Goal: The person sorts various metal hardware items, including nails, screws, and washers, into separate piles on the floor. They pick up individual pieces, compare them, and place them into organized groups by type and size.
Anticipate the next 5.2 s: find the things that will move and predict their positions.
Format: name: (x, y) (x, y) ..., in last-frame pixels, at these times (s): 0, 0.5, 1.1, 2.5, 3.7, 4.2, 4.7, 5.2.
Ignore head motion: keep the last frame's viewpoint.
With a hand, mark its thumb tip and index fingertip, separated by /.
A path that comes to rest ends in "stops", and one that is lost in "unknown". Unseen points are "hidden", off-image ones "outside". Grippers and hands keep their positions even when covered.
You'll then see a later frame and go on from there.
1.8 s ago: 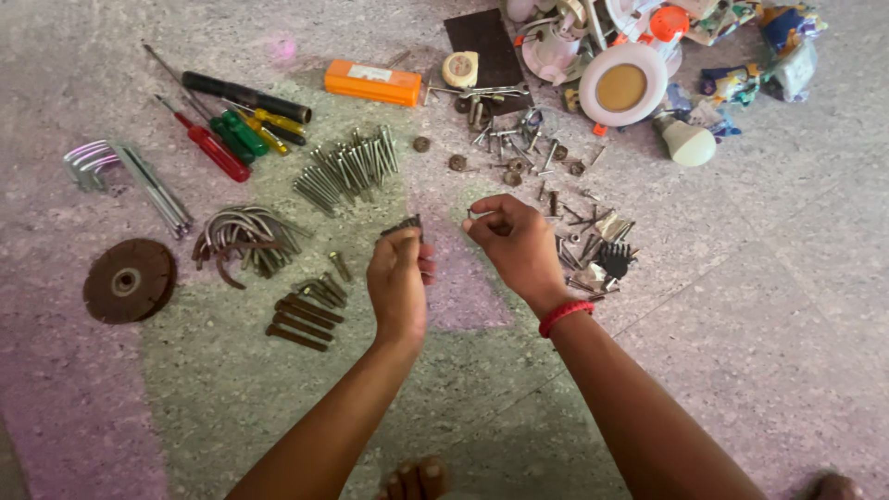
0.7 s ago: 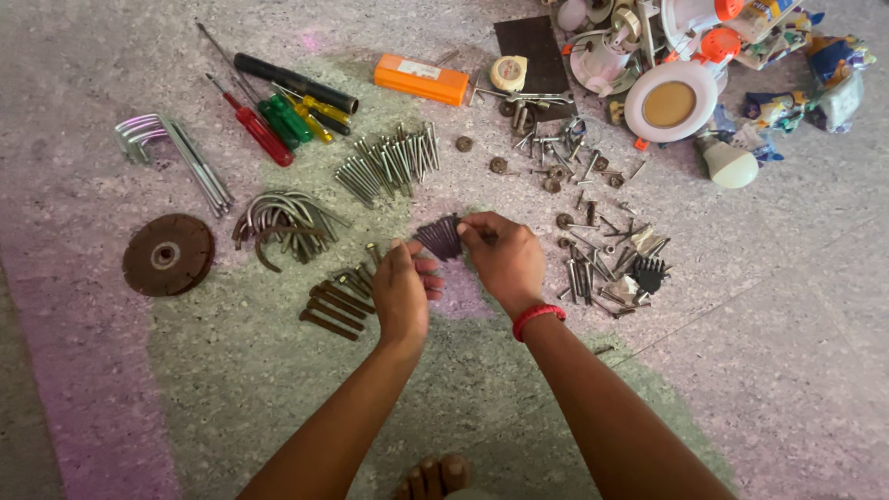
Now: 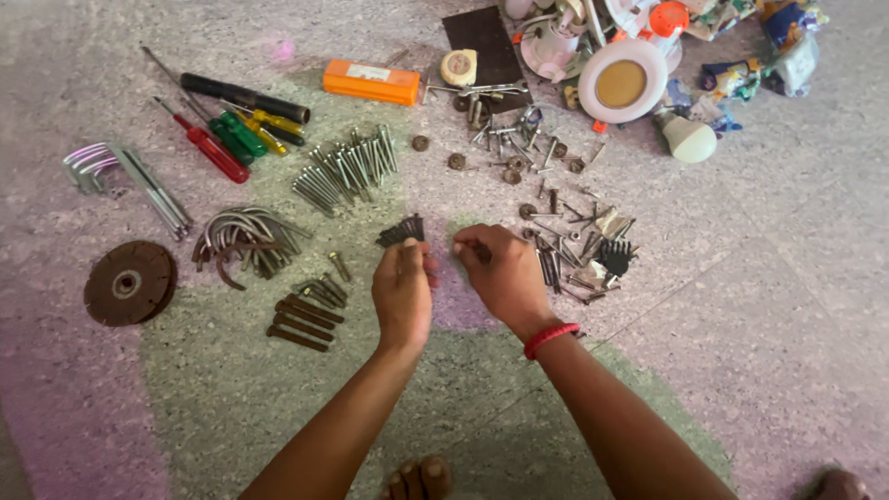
small black screw: hidden hidden hidden hidden (550, 229) (522, 231) (477, 227) (441, 226)
left hand: (411, 242)/(429, 252) (467, 241)/(478, 247) (481, 247)/(493, 257) (482, 251)/(491, 259) (519, 257)/(512, 231) (513, 261)/(513, 254) (483, 259)/(479, 256) (398, 266)/(379, 252)
right hand: (459, 247)/(460, 237) (550, 239)/(554, 227) (556, 270)/(557, 232) (576, 250)/(578, 244) (558, 236)/(561, 227) (523, 246)/(521, 224) (488, 245)/(485, 236) (446, 239)/(451, 231)

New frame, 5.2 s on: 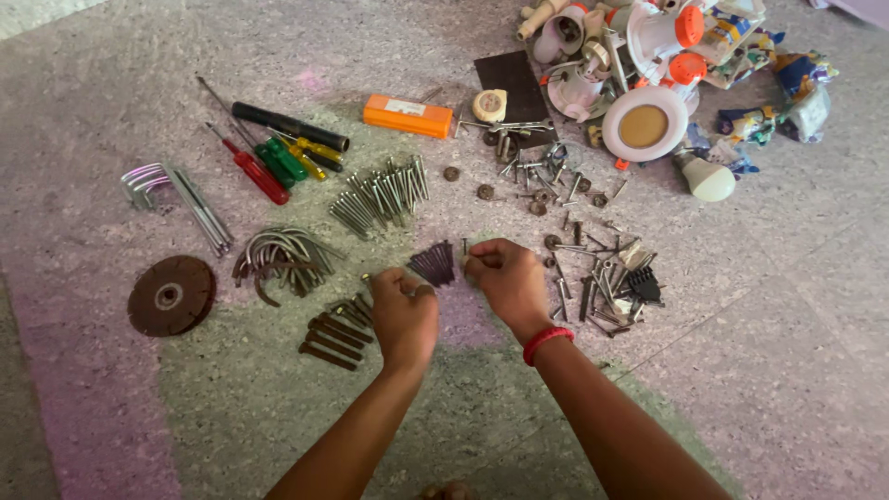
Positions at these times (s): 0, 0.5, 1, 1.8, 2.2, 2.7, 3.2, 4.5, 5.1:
small black screw: hidden hidden hidden hidden hidden hidden hidden (504, 237) (465, 252)
left hand: (421, 285)/(404, 272) (423, 280)/(409, 267) (441, 281)/(438, 276) (522, 284)/(521, 278) (528, 289)/(528, 285) (522, 291)/(522, 287) (521, 292)/(521, 288) (459, 279)/(449, 268) (443, 290)/(413, 267)
right hand: (469, 261)/(473, 254) (458, 261)/(461, 255) (480, 268)/(481, 259) (596, 291)/(596, 279) (607, 291)/(601, 279) (601, 295)/(600, 278) (590, 289)/(600, 289) (497, 257)/(495, 250) (459, 268)/(475, 261)

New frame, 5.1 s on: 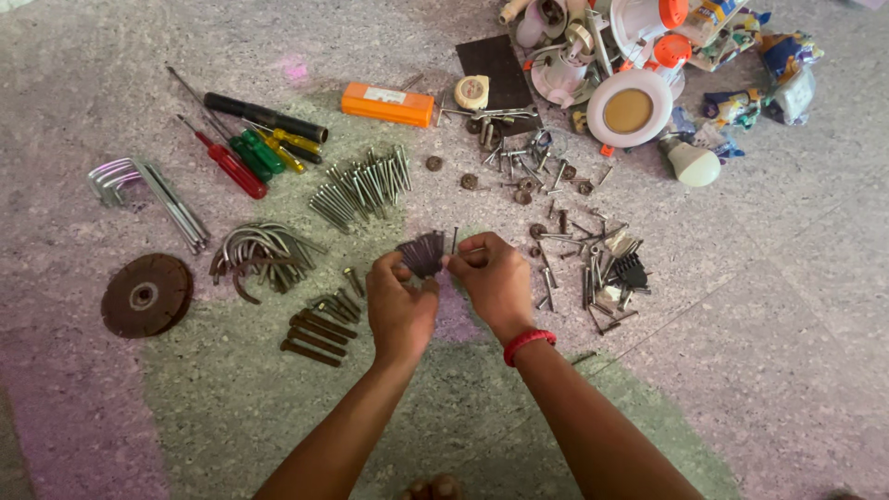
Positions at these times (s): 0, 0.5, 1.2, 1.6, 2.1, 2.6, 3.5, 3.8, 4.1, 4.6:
small black screw: hidden hidden hidden hidden hidden (585, 226) (585, 226) (590, 226) (587, 226) (596, 206)
left hand: (432, 281)/(401, 258) (432, 286)/(390, 252) (432, 286)/(390, 251) (432, 286)/(399, 258) (431, 286)/(385, 255) (441, 283)/(405, 261) (553, 266)/(538, 247) (561, 268)/(546, 247) (557, 273)/(543, 256) (549, 271)/(536, 251)
right hand: (448, 259)/(464, 252) (466, 256)/(476, 248) (466, 253)/(465, 240) (442, 261)/(450, 242) (445, 272)/(438, 236) (448, 275)/(446, 236) (604, 240)/(608, 224) (605, 233)/(604, 226) (604, 235)/(600, 230) (606, 220)/(608, 218)

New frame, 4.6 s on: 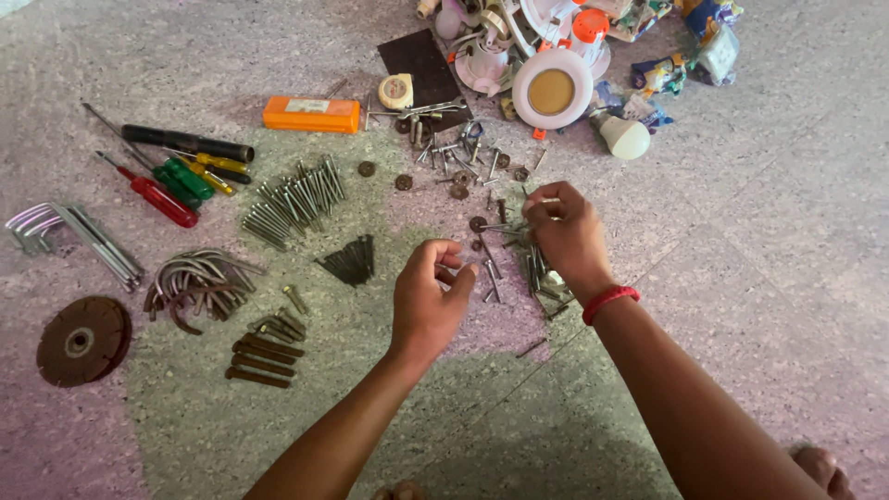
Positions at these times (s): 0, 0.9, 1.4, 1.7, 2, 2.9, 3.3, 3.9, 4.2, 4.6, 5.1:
small black screw: (525, 194) (379, 243) (358, 256) hidden hidden hidden hidden hidden hidden hidden hidden
small black screw: hidden hidden hidden hidden hidden hidden hidden (520, 226) (524, 226) (496, 216) (394, 249)
left hand: (473, 268)/(458, 250) (372, 287)/(334, 262) (355, 300)/(286, 253) (350, 297)/(291, 252) (350, 296)/(290, 255) (400, 278)/(349, 230) (451, 269)/(413, 226) (495, 270)/(478, 240) (489, 272)/(473, 244) (460, 273)/(444, 245) (384, 282)/(359, 249)
right hand: (530, 209)/(534, 206) (381, 239)/(380, 228) (352, 252)/(352, 246) (351, 254)/(353, 247) (345, 253)/(344, 243) (430, 246)/(427, 234) (533, 220)/(534, 210) (532, 221)/(536, 220) (538, 221)/(539, 221) (506, 217)/(508, 215) (404, 238)/(401, 230)

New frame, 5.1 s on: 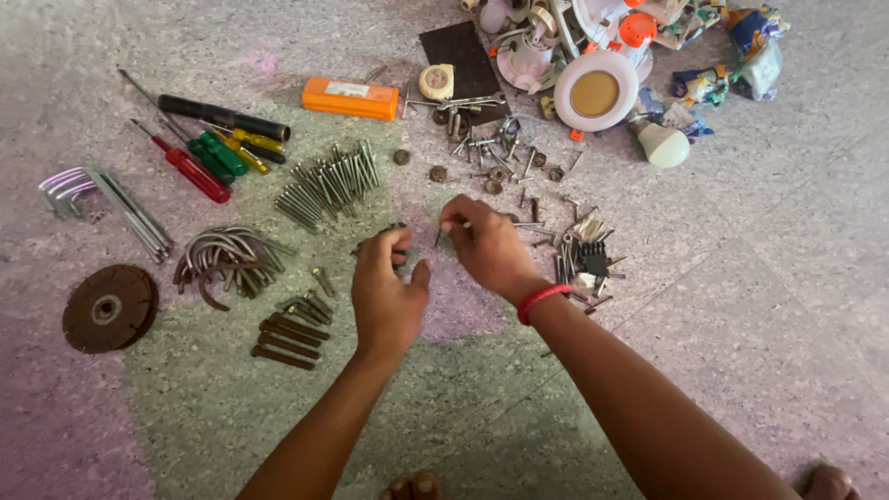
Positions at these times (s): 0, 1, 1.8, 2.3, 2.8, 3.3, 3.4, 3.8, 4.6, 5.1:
small black screw: (439, 236) (390, 240) hidden hidden hidden hidden hidden hidden hidden hidden
left hand: (427, 268)/(406, 233) (397, 284)/(341, 230) (419, 282)/(390, 214) (508, 291)/(490, 226) (560, 318)/(569, 262) (560, 307)/(562, 255) (560, 307)/(561, 257) (572, 309)/(571, 275) (576, 316)/(574, 284) (562, 312)/(565, 299)
right hand: (450, 226)/(447, 217) (393, 233)/(394, 232) (442, 244)/(436, 220) (537, 258)/(537, 242) (577, 281)/(587, 256) (604, 296)/(613, 269) (616, 300)/(620, 277) (599, 310)/(606, 294) (623, 310)/(614, 292) (583, 315)/(588, 303)

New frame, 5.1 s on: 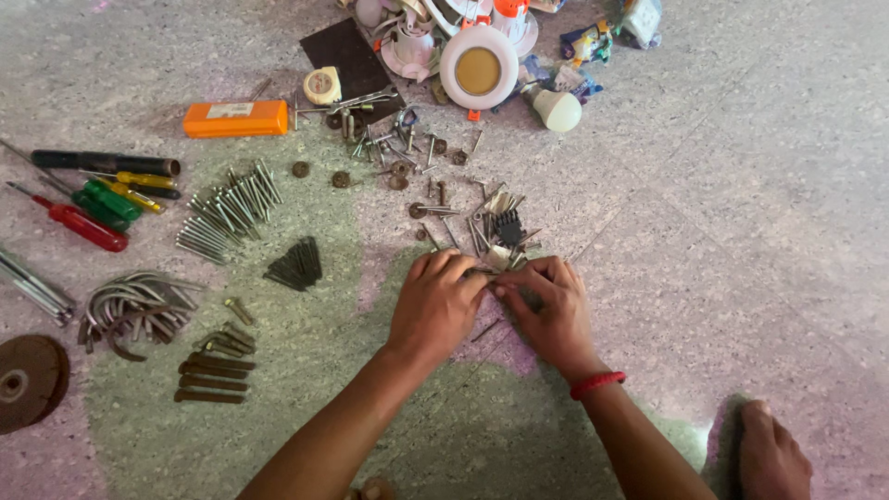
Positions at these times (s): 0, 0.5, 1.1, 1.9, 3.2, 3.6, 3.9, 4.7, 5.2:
small black screw: (485, 331) (486, 329) (475, 272) (368, 266) (310, 258) hidden hidden hidden hidden
small black screw: (485, 274) (477, 275) (468, 293) hidden hidden (308, 258) (319, 251) hidden hidden
left hand: (479, 293)/(480, 280) (472, 299)/(476, 281) (464, 290)/(466, 292) (365, 293)/(368, 283) (307, 298)/(301, 299) (328, 278)/(324, 277) (361, 265)/(355, 247) (395, 212)/(383, 190) (390, 211)/(382, 197)
right hand: (498, 293)/(500, 281) (503, 339)/(502, 324) (483, 279)/(483, 259) (374, 287)/(371, 275) (310, 270)/(313, 262) (334, 259)/(337, 255) (383, 209)/(383, 200) (421, 176)/(425, 162) (422, 183)/(429, 178)

